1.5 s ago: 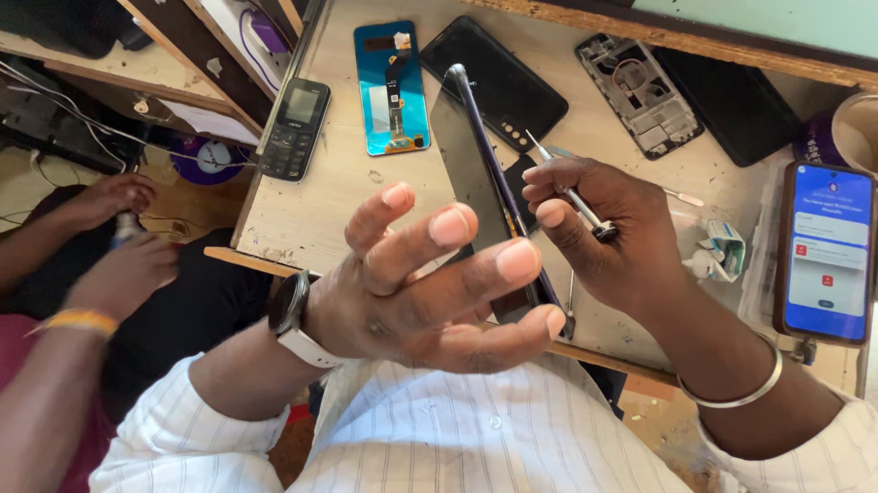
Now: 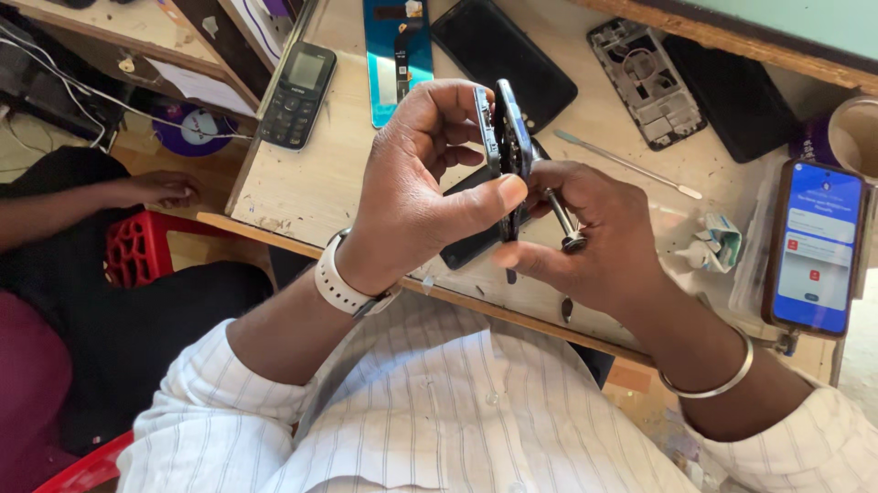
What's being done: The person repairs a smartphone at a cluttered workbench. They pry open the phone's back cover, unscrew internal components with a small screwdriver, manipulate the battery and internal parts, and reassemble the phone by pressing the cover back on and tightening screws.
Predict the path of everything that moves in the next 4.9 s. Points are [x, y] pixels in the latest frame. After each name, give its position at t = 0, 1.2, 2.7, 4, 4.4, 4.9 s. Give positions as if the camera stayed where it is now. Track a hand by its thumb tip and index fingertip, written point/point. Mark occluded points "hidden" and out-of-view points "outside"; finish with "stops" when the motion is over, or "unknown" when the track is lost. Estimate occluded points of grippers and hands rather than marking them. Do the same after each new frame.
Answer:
dark smartphone with blue frame: [505, 153] [541, 222] [456, 162] [543, 71] [550, 81] [550, 92]
silver precision screwdriver: [560, 211] [566, 133] [528, 173] [612, 65] [618, 57] [629, 54]
left hand: [512, 190]/[486, 114] [497, 266]/[565, 171] [470, 191]/[438, 114] [558, 164]/outside [547, 170]/[512, 9] [536, 179]/[513, 35]
right hand: [497, 264]/[522, 183] [610, 268]/[545, 177] [510, 232]/[494, 179] [575, 101]/[569, 91] [581, 110]/[580, 87] [585, 98]/[580, 60]

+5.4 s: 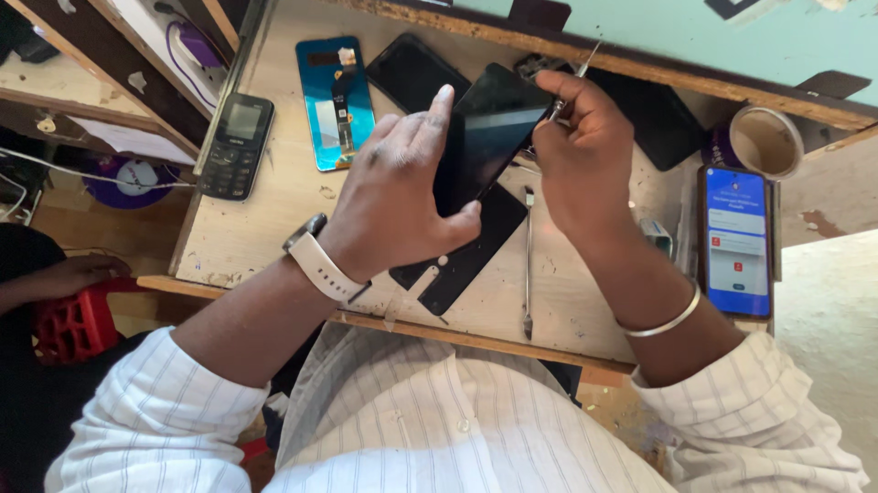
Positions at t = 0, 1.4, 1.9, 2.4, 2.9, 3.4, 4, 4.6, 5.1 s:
dark smartphone with blue frame: [487, 140] [479, 159] [455, 142] [453, 179] [451, 178] [441, 176] [439, 164] [440, 173] [435, 174]
silver precision screwdriver: [561, 100] hidden [596, 138] [532, 185] [525, 180] [520, 184] [518, 169] [512, 183] [510, 180]
left hand: [472, 209]/[440, 85] [445, 219]/[452, 92] [420, 167]/[426, 85] [424, 191]/[428, 99] [422, 192]/[417, 87] [432, 170]/[385, 27] [439, 135]/[359, 21] [445, 145]/[366, 17] [446, 143]/[361, 14]
right hand: [543, 128]/[538, 82] [548, 154]/[542, 128] [541, 159]/[562, 117] [492, 196]/[494, 165] [499, 195]/[493, 172] [487, 192]/[484, 169] [489, 177]/[489, 157] [479, 191]/[483, 168] [480, 189]/[481, 164]

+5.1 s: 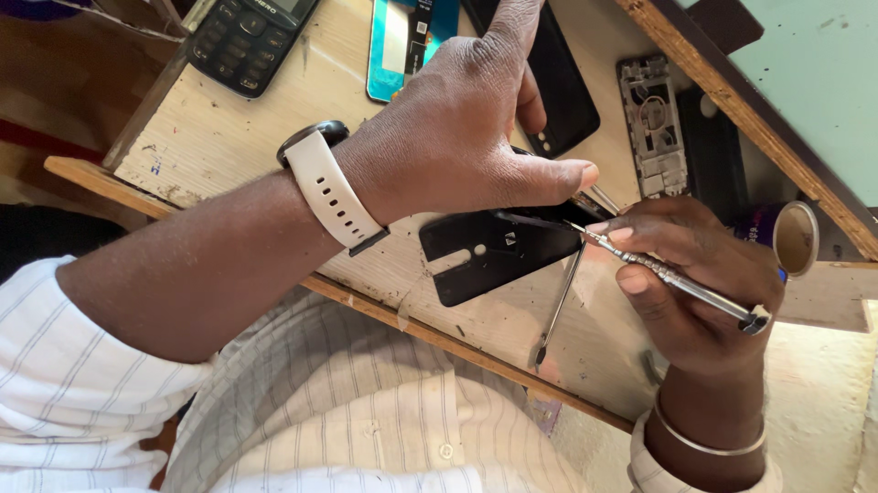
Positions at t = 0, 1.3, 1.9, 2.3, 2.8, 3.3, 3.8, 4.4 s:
dark smartphone with blue frame: [545, 211] [557, 227] [557, 214] [560, 189] [552, 186] [557, 196] stops
left hand: [579, 180]/outside [558, 204]/outside [580, 185]/outside [574, 157]/outside [570, 152]/outside [578, 166]/outside [575, 173]/outside [571, 173]/outside
right hand: [616, 265]/[621, 229] [603, 276]/[613, 242] [610, 273]/[624, 240] [617, 246]/[631, 215] [614, 246]/[630, 211] [603, 240]/[623, 208] [603, 234]/[620, 210] [607, 231]/[624, 209]

